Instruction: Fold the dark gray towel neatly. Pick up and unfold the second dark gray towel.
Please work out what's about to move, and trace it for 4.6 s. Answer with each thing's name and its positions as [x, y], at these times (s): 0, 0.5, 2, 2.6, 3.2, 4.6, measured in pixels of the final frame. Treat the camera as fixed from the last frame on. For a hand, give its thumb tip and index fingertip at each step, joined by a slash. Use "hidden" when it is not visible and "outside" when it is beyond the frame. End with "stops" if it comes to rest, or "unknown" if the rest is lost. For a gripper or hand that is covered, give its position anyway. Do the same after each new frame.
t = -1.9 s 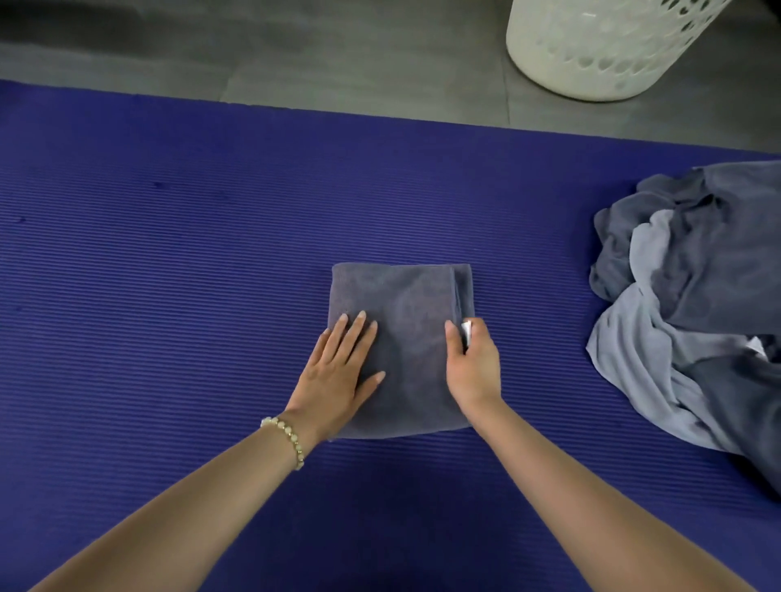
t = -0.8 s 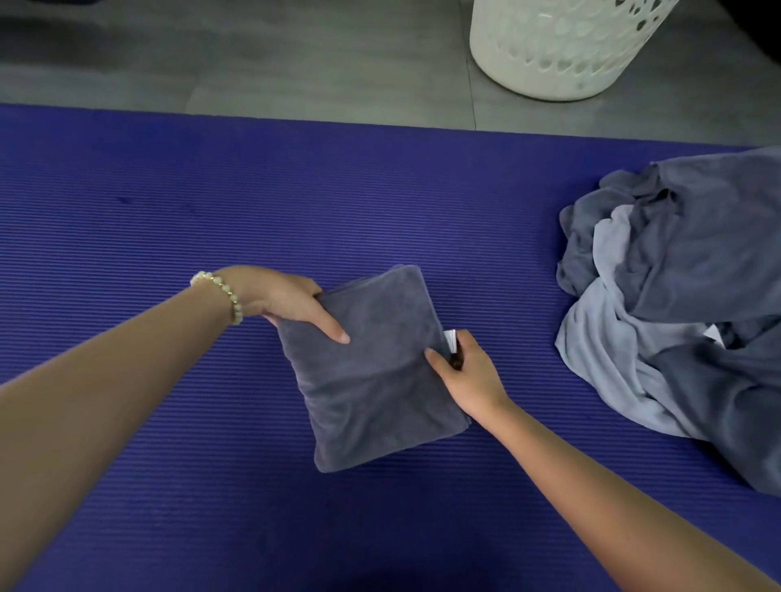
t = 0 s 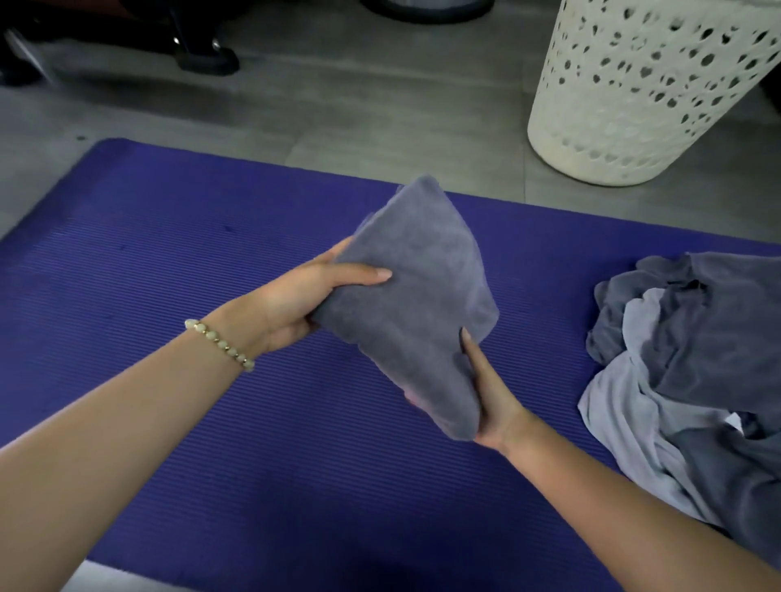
dark gray folded towel: [415, 305] [370, 390] [374, 404] [377, 395] [393, 257] [405, 215]
left hand: [390, 279]/[400, 251] [342, 457]/[343, 393] [312, 372]/[301, 398] [333, 365]/[323, 395] [351, 256]/[348, 262] [405, 352]/[396, 323]
right hand: [454, 327]/[415, 341] [390, 430]/[394, 387] [419, 397]/[442, 384] [429, 389]/[433, 410] [441, 255]/[441, 262] [456, 351]/[467, 319]

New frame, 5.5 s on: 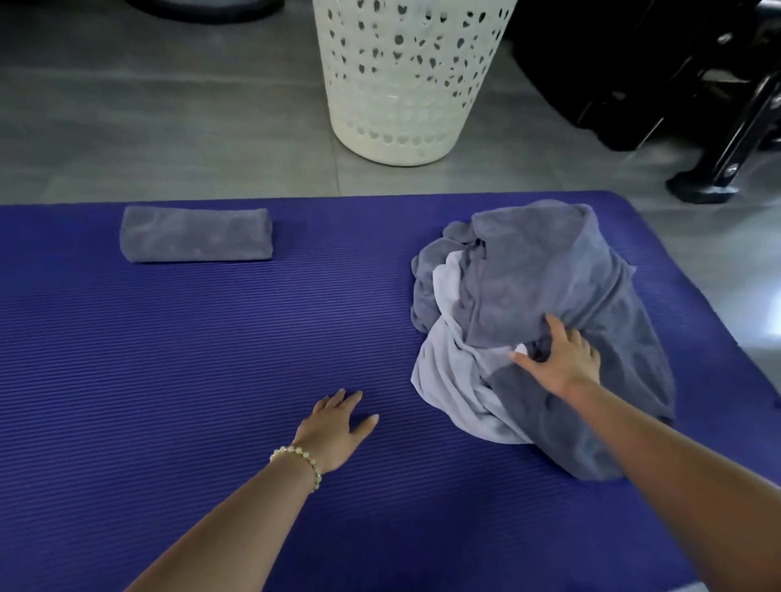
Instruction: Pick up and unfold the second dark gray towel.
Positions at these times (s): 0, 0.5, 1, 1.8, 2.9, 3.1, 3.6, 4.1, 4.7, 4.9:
dark gray towel with white logo: [531, 271] [526, 273] [467, 296] [214, 410] outside outside [190, 464] [212, 475] [227, 466] [298, 408]
left hand: [378, 415]/[360, 386] [428, 374]/[415, 366] [374, 318]/[406, 354] unknown
right hand: [511, 349]/[549, 317] [527, 314]/[557, 331] [375, 384]/[389, 401] outside unknown

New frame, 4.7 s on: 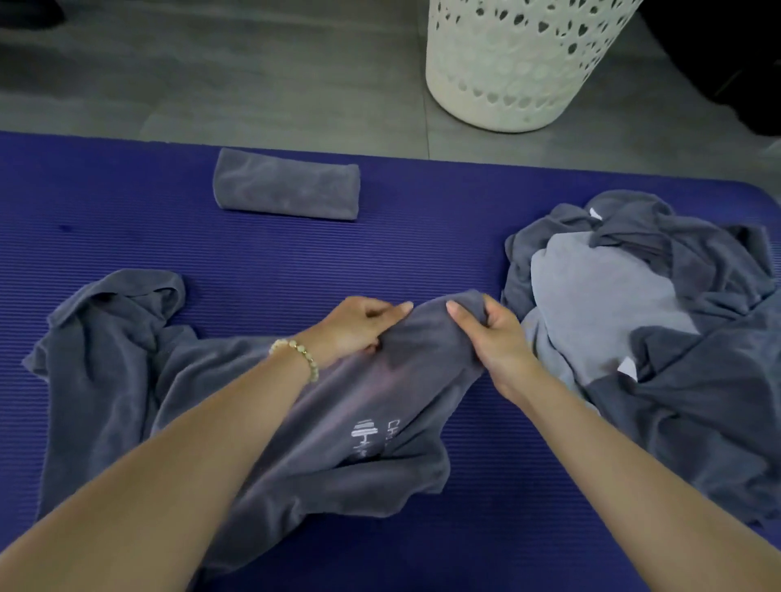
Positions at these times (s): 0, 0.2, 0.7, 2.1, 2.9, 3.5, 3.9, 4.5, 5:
dark gray towel with white logo: [287, 421] [361, 378] [300, 365] [300, 429] [231, 469] [257, 442] [246, 457] [200, 473] [122, 453]
left hand: [414, 302]/[406, 337] [435, 183]/[440, 198] [373, 460]/[367, 437] [102, 390]/[81, 380] [44, 395]/[88, 409] outside/[22, 507] [49, 457]/[76, 463] outside outside
right hand: [447, 303]/[446, 306] [491, 241]/[481, 257] [458, 379]/[476, 358] [180, 362]/[202, 332] [60, 403]/[78, 402] [43, 476]/[56, 488] [64, 440]/[68, 479] [77, 347]/[77, 376] outside/[1, 253]

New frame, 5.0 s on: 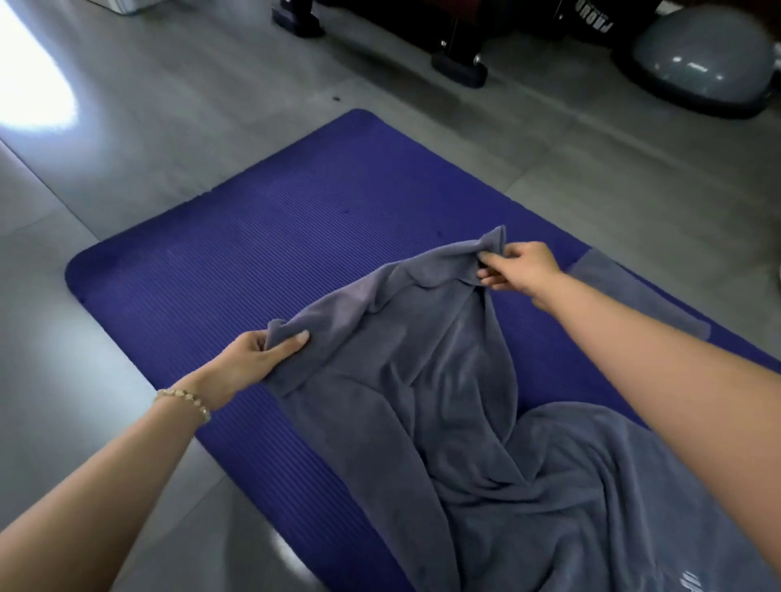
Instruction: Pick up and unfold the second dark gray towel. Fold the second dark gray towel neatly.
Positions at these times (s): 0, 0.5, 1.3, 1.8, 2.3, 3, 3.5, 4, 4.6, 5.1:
dark gray towel with white logo: [500, 464] [431, 386] [451, 411] [494, 450] [513, 467] [546, 435] [561, 455] [633, 502] [647, 539] [562, 449]
left hand: [312, 338]/[308, 359] [233, 283]/[236, 287] [364, 395]/[346, 355] [518, 396]/[490, 359] [585, 414]/[566, 397] [682, 461]/[672, 424] outside/[692, 558] outside outside [545, 534]/[506, 489]
right hand: [480, 255]/[480, 265] [396, 215]/[429, 179] [490, 337]/[504, 339] [605, 425]/[620, 418] [663, 454]/[684, 474] outside outside outside outside [631, 525]/[628, 483]

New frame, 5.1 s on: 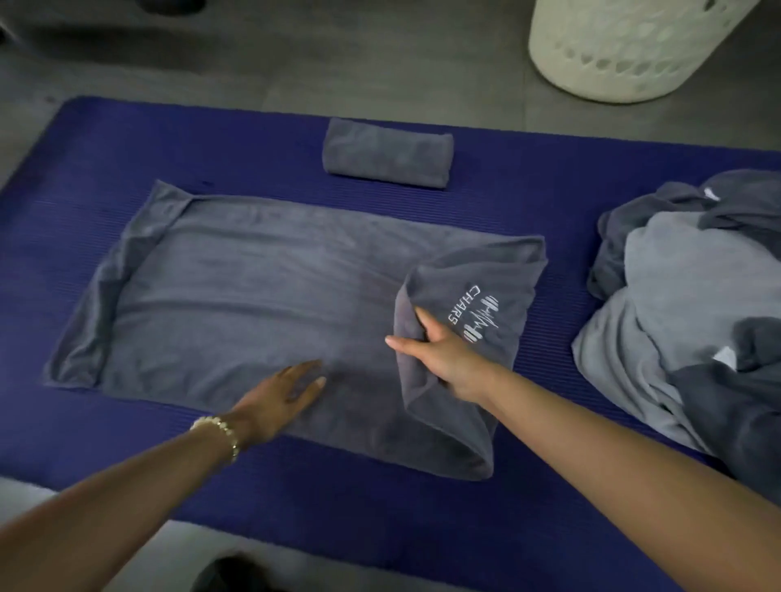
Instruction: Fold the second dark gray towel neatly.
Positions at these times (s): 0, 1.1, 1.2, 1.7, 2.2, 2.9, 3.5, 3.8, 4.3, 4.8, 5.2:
dark gray towel with white logo: [311, 311] [273, 313] [274, 315] [277, 320] [297, 335] [246, 337] [265, 334] [268, 337] [305, 326] [311, 344] [299, 342]
left hand: [331, 383]/[323, 367] [214, 390]/[211, 399] [241, 402]/[226, 386] [275, 395]/[266, 405] [211, 391]/[203, 390] [127, 374]/[140, 377] [177, 338]/[205, 338] [194, 330]/[214, 348] [203, 327]/[214, 355] [220, 333]/[221, 362] [203, 309]/[212, 328]
right hand: [382, 337]/[392, 306] [266, 408]/[281, 397] [269, 405]/[283, 396] [306, 366]/[318, 368] [255, 371]/[268, 372] [156, 400]/[155, 382] [205, 330]/[194, 323] [211, 325]/[214, 324] [345, 303]/[368, 279] [329, 305]/[349, 292] [298, 318]/[296, 321]

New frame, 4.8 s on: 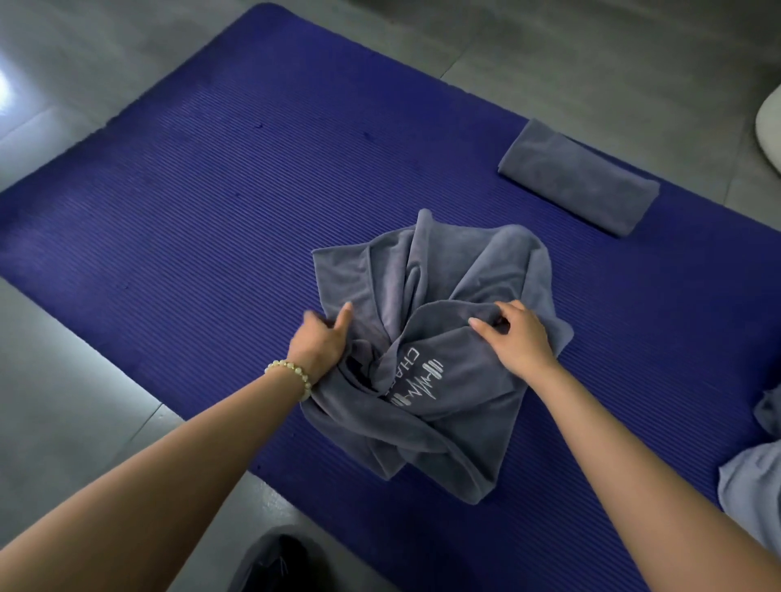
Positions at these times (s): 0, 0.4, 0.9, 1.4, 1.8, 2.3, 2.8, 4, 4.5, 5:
dark gray towel with white logo: [433, 348] [432, 345] [463, 356] hidden hidden hidden hidden hidden [574, 450] [451, 413]
left hand: [353, 301]/[332, 327] [339, 268]/[341, 290] [445, 219]/[465, 235] unknown
right hand: [470, 316]/[487, 308] [450, 323]/[446, 325] [524, 277]/[514, 288] unknown

